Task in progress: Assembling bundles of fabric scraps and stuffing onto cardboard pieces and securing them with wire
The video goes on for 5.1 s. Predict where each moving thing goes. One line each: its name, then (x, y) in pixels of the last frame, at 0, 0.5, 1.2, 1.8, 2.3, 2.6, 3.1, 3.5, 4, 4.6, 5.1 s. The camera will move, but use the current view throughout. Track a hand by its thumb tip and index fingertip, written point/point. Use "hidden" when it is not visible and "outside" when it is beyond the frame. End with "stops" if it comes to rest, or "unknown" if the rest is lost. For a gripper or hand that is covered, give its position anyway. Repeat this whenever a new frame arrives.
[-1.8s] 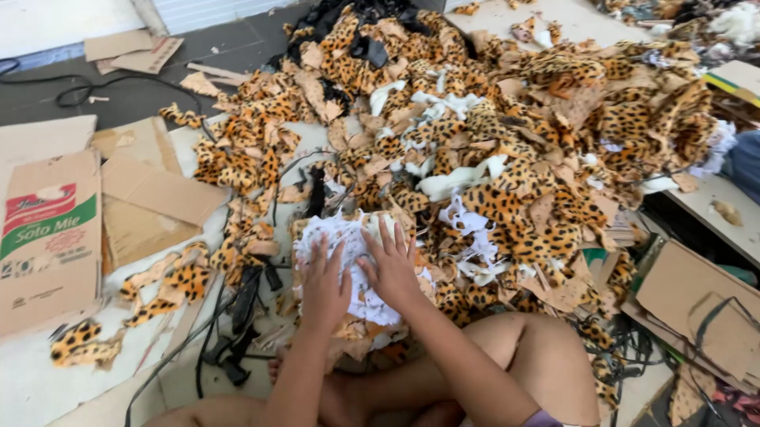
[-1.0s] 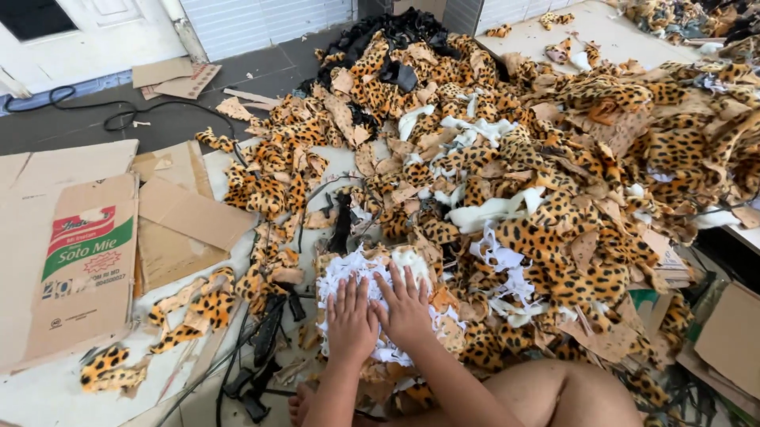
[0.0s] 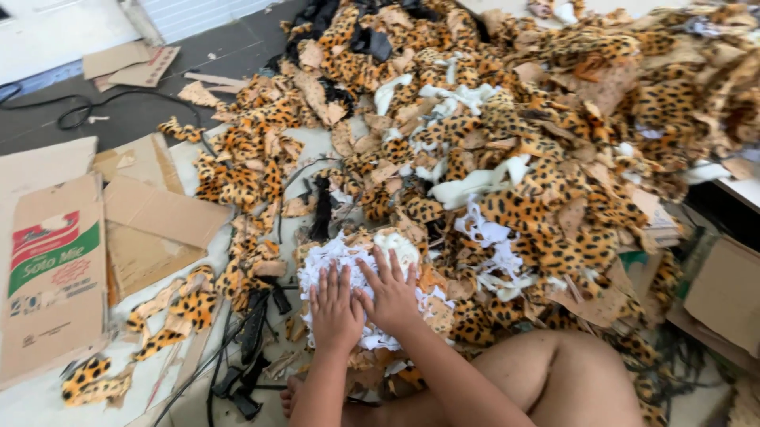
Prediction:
white shredded fabric bunch: (347, 275) (347, 275) (347, 275) (352, 286) (349, 285) (349, 290) (352, 291) (358, 292) stops
left hand: (355, 297)/(347, 266) (361, 293)/(351, 264) (376, 327)/(349, 284) (323, 333)/(322, 325) (327, 352)/(328, 346) (327, 358)/(326, 356) (370, 325)/(358, 300) (372, 298)/(348, 263) (369, 295)/(349, 262) (366, 291)/(357, 261) (369, 301)/(354, 267)
right hand: (353, 292)/(356, 260) (357, 289)/(359, 260) (387, 331)/(388, 293) (366, 353)/(366, 327) (357, 377)/(357, 360) (355, 384)/(356, 364) (389, 309)/(389, 298) (366, 298)/(376, 259) (364, 294)/(374, 260) (387, 278)/(387, 252) (370, 298)/(377, 265)

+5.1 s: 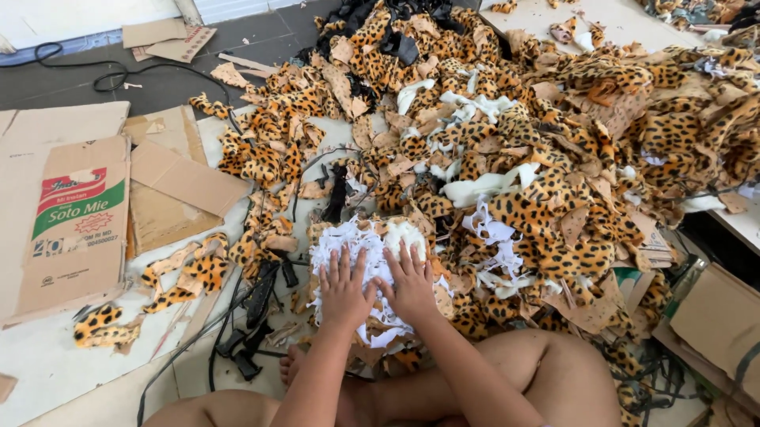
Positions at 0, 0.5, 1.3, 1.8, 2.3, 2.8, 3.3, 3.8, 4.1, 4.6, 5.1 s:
long leopard-print fabric scrap: (513, 211) (513, 211) (532, 211) (550, 222) (433, 273) (373, 249) (356, 270) (340, 302) (339, 297) stops
left hand: (373, 282)/(362, 249) (376, 262)/(368, 246) (531, 241)/(515, 222) (508, 228)/(508, 221) (412, 251)/(415, 237) (354, 218)/(370, 210) (353, 292)/(340, 256) (330, 318)/(332, 304) (341, 323)/(332, 304) (346, 297)/(317, 268) (327, 276)/(322, 265)
right hand: (373, 278)/(383, 250) (397, 269)/(396, 247) (531, 241)/(544, 240) (567, 212)/(571, 188) (483, 231)/(482, 217) (400, 281)/(397, 282) (374, 303)/(367, 305) (415, 328)/(407, 315) (425, 311)/(424, 295) (409, 298)/(412, 287) (408, 295)/(411, 285)

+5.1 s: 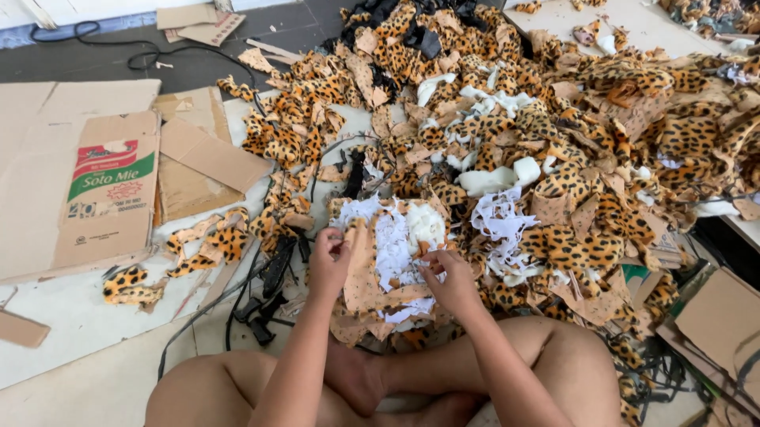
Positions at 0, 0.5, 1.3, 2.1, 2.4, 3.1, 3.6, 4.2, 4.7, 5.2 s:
long leopard-print fabric scrap: (360, 263) (360, 261) (353, 248) stops
tan-backed leopard fabric piece: hidden hidden hidden hidden hidden hidden hidden (560, 207) (566, 209) (575, 219)
left hand: (346, 245)/(341, 235) (339, 241)/(336, 240) (391, 258)/(383, 230) (385, 267)/(378, 236) (386, 267)/(378, 234) (374, 256)/(357, 226) (382, 257)/(375, 223) (468, 232)/(452, 214) (547, 214)/(553, 194) (567, 195)/(551, 192)
right hand: (422, 269)/(424, 261) (374, 245)/(382, 241) (405, 251)/(413, 239) (384, 259)/(396, 234) (384, 257)/(395, 229) (399, 251)/(421, 226) (385, 249)/(399, 220) (524, 217)/(531, 206) (566, 223)/(572, 213) (603, 228)/(592, 210)

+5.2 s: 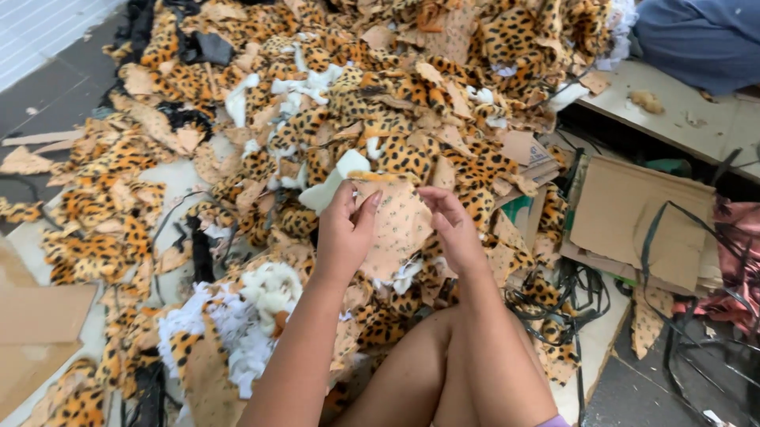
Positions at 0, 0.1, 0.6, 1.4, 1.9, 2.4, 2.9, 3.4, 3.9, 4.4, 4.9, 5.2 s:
tan-backed leopard fabric piece: (392, 228) (371, 249) (288, 360) (258, 387) (263, 380) (256, 381) stops
left hand: (379, 198)/(365, 199) (357, 215)/(354, 220) (266, 366)/(242, 336) (245, 415)/(240, 370) (244, 412)/(230, 376) (249, 375)/(228, 349) (249, 379)/(227, 351) (226, 399)/(211, 402) outside (242, 380)/(228, 349) (249, 358)/(232, 324) (252, 351)/(238, 321)
right hand: (434, 213)/(424, 188) (428, 231)/(407, 208) (305, 335)/(300, 316) (275, 353)/(254, 351) (287, 355)/(266, 346) (249, 385)/(239, 351) (248, 393)/(235, 355) (246, 392)/(251, 358) (246, 394)/(246, 363) (250, 385)/(235, 349) (249, 362)/(233, 327) (248, 361)/(235, 327)

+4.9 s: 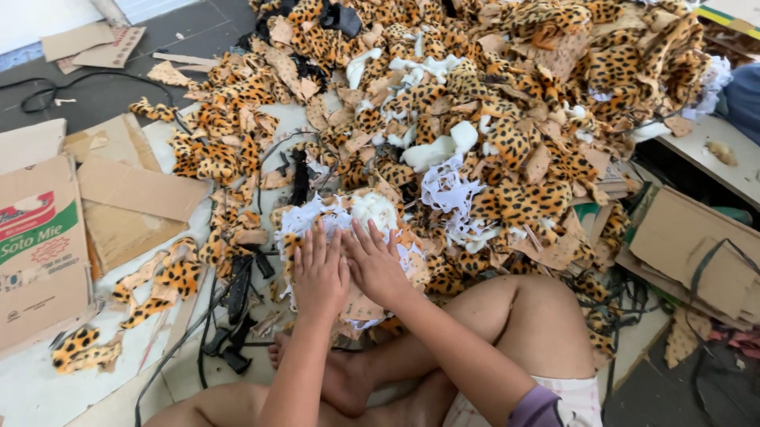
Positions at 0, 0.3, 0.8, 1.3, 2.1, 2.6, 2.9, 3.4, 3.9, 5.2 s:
rounded tan-backed leopard fabric piece: hidden hidden hidden hidden (541, 206) (436, 256) (381, 237) (388, 236) (395, 247) (380, 238)
left hand: (344, 262)/(339, 230) (340, 261)/(335, 234) (400, 234)/(395, 205) (490, 229)/(490, 202) (523, 206)/(502, 192) (437, 251)/(420, 240) (376, 245)/(357, 236) (374, 250)/(350, 210) (396, 273)/(380, 244) (356, 266)/(343, 240)
right hand: (346, 263)/(341, 232) (341, 266)/(336, 236) (402, 236)/(396, 208) (496, 215)/(515, 187) (567, 193)/(564, 189) (446, 219)/(439, 222) (388, 247)/(394, 203) (398, 247)/(397, 211) (415, 254)/(407, 244) (364, 268)/(367, 232)

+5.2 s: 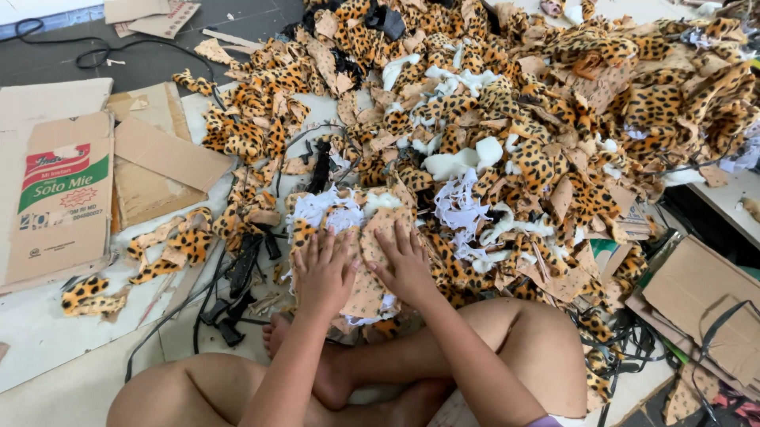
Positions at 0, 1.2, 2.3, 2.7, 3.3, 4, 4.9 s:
small leopard-print fabric scrap: hidden hidden hidden (450, 255) (421, 257) (357, 262) (325, 222)
left hand: (358, 261)/(350, 233) (355, 267)/(350, 236) (439, 262)/(439, 238) (443, 256)/(455, 237) (409, 221)/(403, 221) (352, 278)/(339, 261) (307, 221)/(309, 227)
right hand: (365, 263)/(374, 229) (355, 258)/(363, 228) (442, 231)/(440, 224) (448, 251)/(451, 242) (445, 253)/(444, 237) (373, 270)/(371, 244) (343, 223)/(346, 211)

